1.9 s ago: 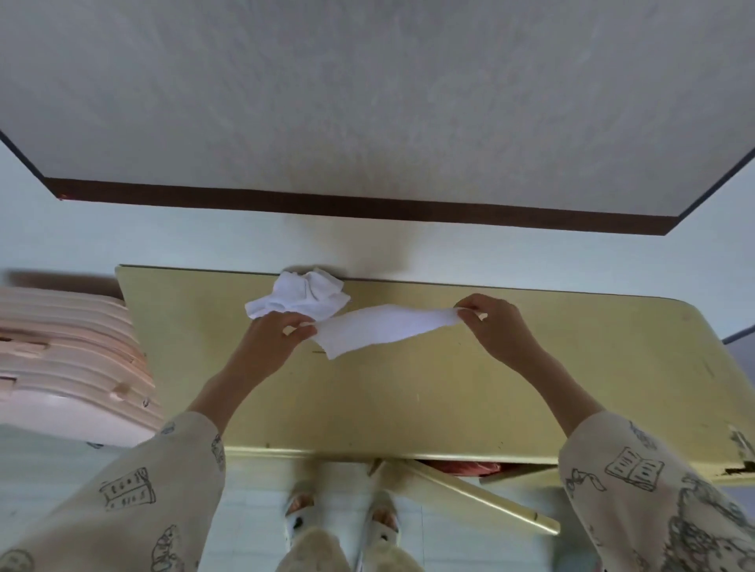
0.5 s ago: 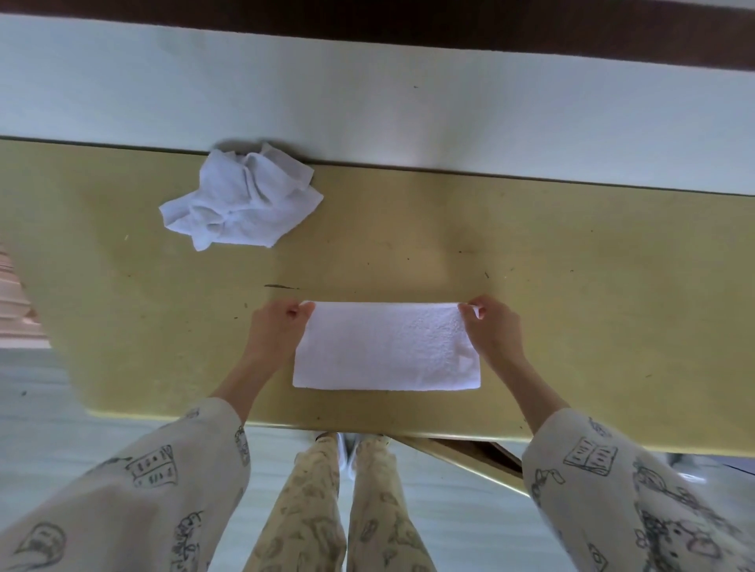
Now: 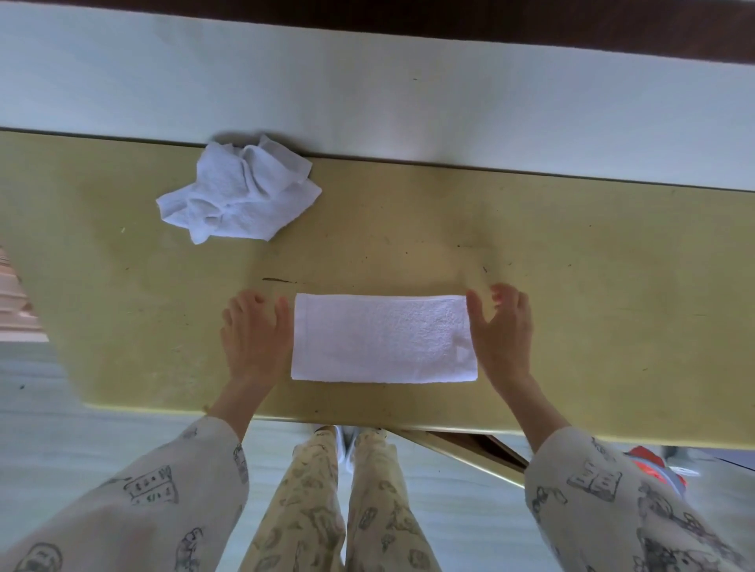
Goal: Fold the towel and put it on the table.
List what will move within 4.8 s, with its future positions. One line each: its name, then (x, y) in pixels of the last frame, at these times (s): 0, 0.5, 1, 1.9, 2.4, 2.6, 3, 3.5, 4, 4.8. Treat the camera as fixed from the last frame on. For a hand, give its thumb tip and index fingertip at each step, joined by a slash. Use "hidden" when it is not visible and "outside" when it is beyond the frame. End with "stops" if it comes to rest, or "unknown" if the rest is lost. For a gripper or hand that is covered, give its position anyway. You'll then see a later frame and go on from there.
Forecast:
white towel: (385, 339) (384, 338) (376, 340) (375, 332) (425, 329) (435, 337) (431, 337) (431, 337) (438, 348) (435, 347)
left hand: (277, 298)/(264, 306) (363, 338)/(357, 302) (300, 326)/(276, 321) (313, 312)/(316, 298) (445, 321)/(444, 306) (426, 321)/(438, 313) (411, 328)/(421, 315) (410, 338)/(419, 308) (399, 326)/(405, 318) (422, 291)/(418, 291)
right hand: (472, 291)/(488, 292) (396, 338)/(410, 299) (380, 335)/(387, 300) (371, 322)/(376, 290) (461, 343)/(446, 350) (458, 332)/(456, 358) (467, 342)/(468, 350) (467, 324)/(467, 330) (471, 312)/(467, 303) (474, 316)/(475, 316)

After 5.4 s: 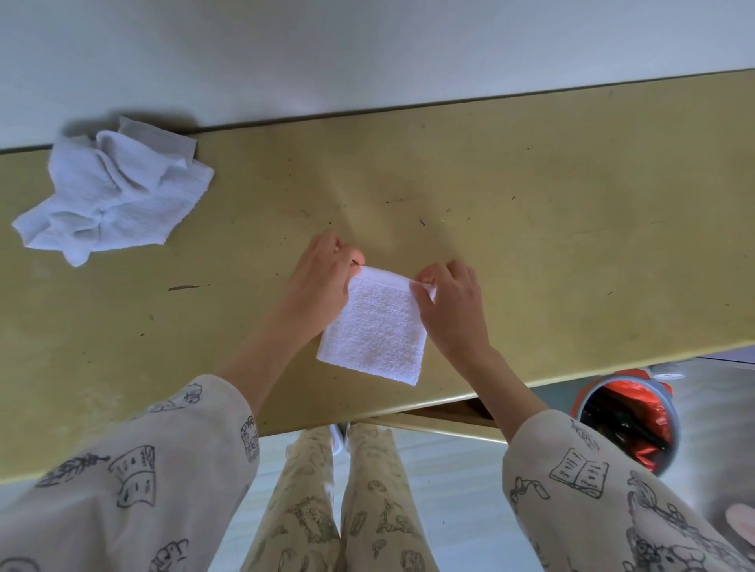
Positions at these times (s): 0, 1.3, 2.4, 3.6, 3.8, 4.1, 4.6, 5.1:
white towel: (377, 324) (381, 307) (392, 298) (386, 296) (387, 298) (387, 296) (386, 296) (381, 300)
left hand: (350, 260)/(355, 257) (347, 259)/(353, 256) (389, 282)/(394, 255) (406, 297)/(405, 245) (403, 300)/(405, 248) (403, 296)/(400, 252) (382, 283)/(375, 243) (367, 271)/(369, 246)
right hand: (419, 283)/(421, 281) (428, 271)/(426, 269) (424, 254)/(420, 253) (425, 295)/(371, 345) (426, 303)/(385, 346) (447, 313)/(431, 327) (395, 305)/(414, 271) (398, 257)/(407, 242)

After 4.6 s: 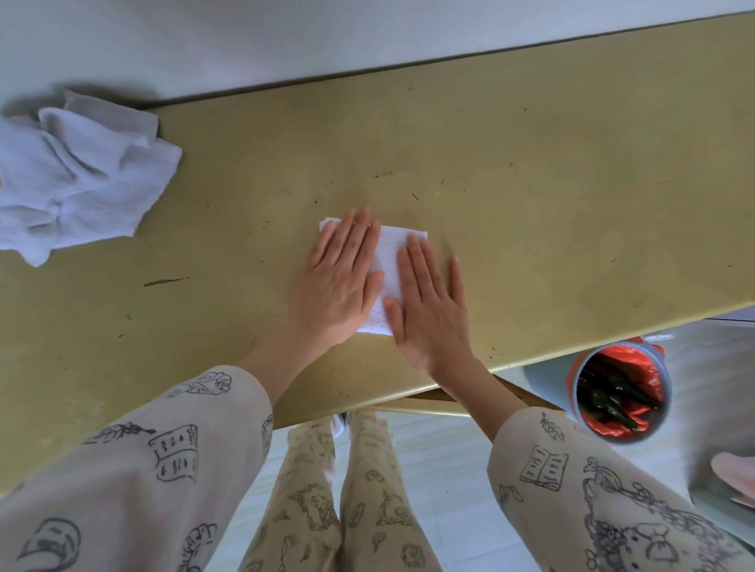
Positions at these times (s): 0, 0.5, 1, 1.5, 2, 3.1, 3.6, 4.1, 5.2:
white towel: (381, 277) (377, 282) (358, 321) (164, 481) hidden hidden hidden hidden outside
left hand: (376, 264)/(366, 221) (359, 253)/(360, 225) (241, 334)/(238, 295) outside unknown
right hand: (391, 287)/(409, 250) (391, 236)/(400, 218) (349, 282)/(365, 268) (151, 482)/(137, 469) unknown

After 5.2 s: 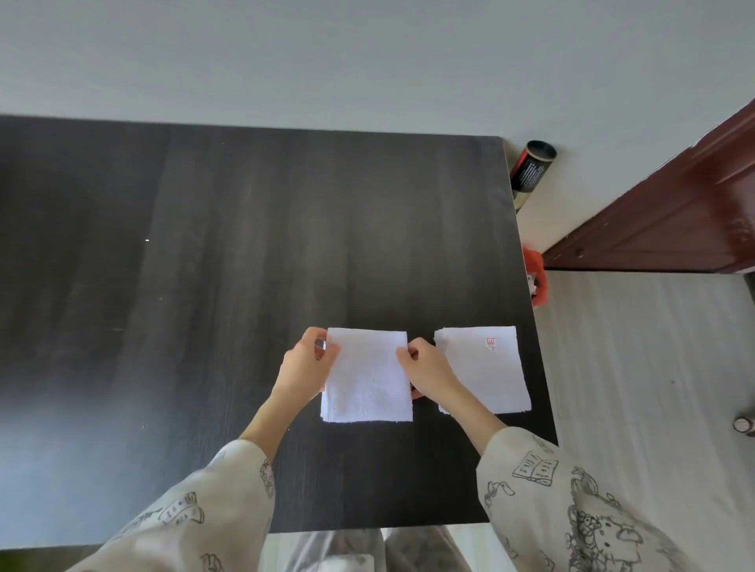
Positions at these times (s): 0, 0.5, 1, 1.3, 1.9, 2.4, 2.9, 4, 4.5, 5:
left hand: (335, 340)/(329, 336) (361, 318)/(361, 306) outside outside outside outside outside outside unknown
right hand: (399, 344)/(401, 353) (440, 349)/(437, 350) outside outside outside outside outside outside unknown

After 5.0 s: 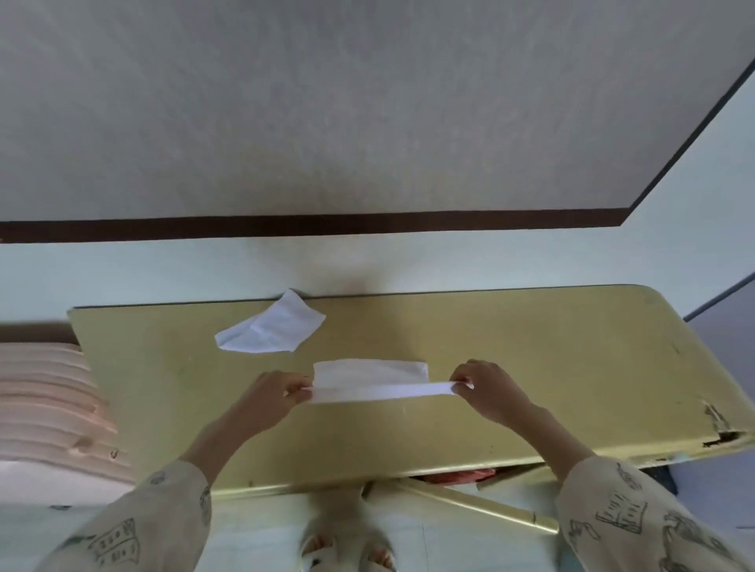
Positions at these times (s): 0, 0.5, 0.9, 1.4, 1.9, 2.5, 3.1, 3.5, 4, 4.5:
white towel: (375, 381) (380, 418) (380, 421) (379, 423) (380, 424) (380, 424) (380, 422) (378, 419) (380, 422) (384, 421)
left hand: (309, 390)/(310, 391) (323, 395)/(324, 395) (318, 390)/(318, 393) (314, 396)/(313, 398) (315, 397)/(318, 399) (316, 393)/(316, 396) (319, 390)/(313, 396) (353, 411)/(356, 394) (354, 417)/(345, 390) (326, 416)/(312, 422)
right hand: (457, 381)/(451, 384) (437, 389)/(437, 390) (426, 375)/(429, 378) (425, 377)/(430, 378) (424, 380)/(429, 378) (425, 377)/(428, 381) (423, 375)/(431, 379) (384, 401)/(383, 385) (397, 411)/(405, 386) (358, 423)/(363, 398)

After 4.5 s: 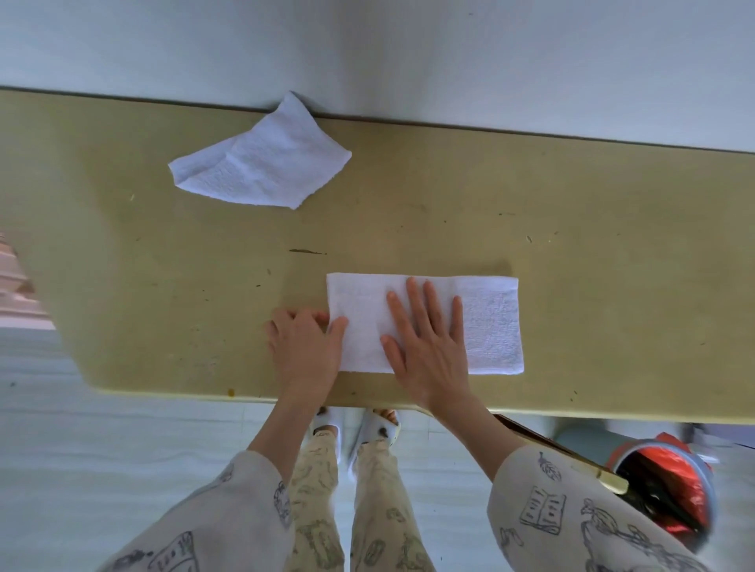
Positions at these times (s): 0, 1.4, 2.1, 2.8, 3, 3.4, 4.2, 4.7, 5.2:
white towel: (422, 324) (461, 315) (456, 314) (464, 313) (453, 313) (449, 315) (447, 334) (426, 340) (176, 468)
left hand: (340, 314)/(319, 317) (437, 309)/(464, 293) (456, 349)/(455, 302) (464, 330)/(466, 287) (441, 308)/(435, 272) (441, 320)/(428, 273) (391, 315)/(405, 302) (367, 313)/(374, 296) outside
right hand: (387, 330)/(397, 292) (495, 301)/(490, 305) (505, 303)/(504, 309) (501, 306)/(502, 287) (469, 308)/(479, 278) (459, 310)/(482, 278) (466, 292)/(482, 297) (448, 302)/(457, 305) (125, 414)/(150, 444)

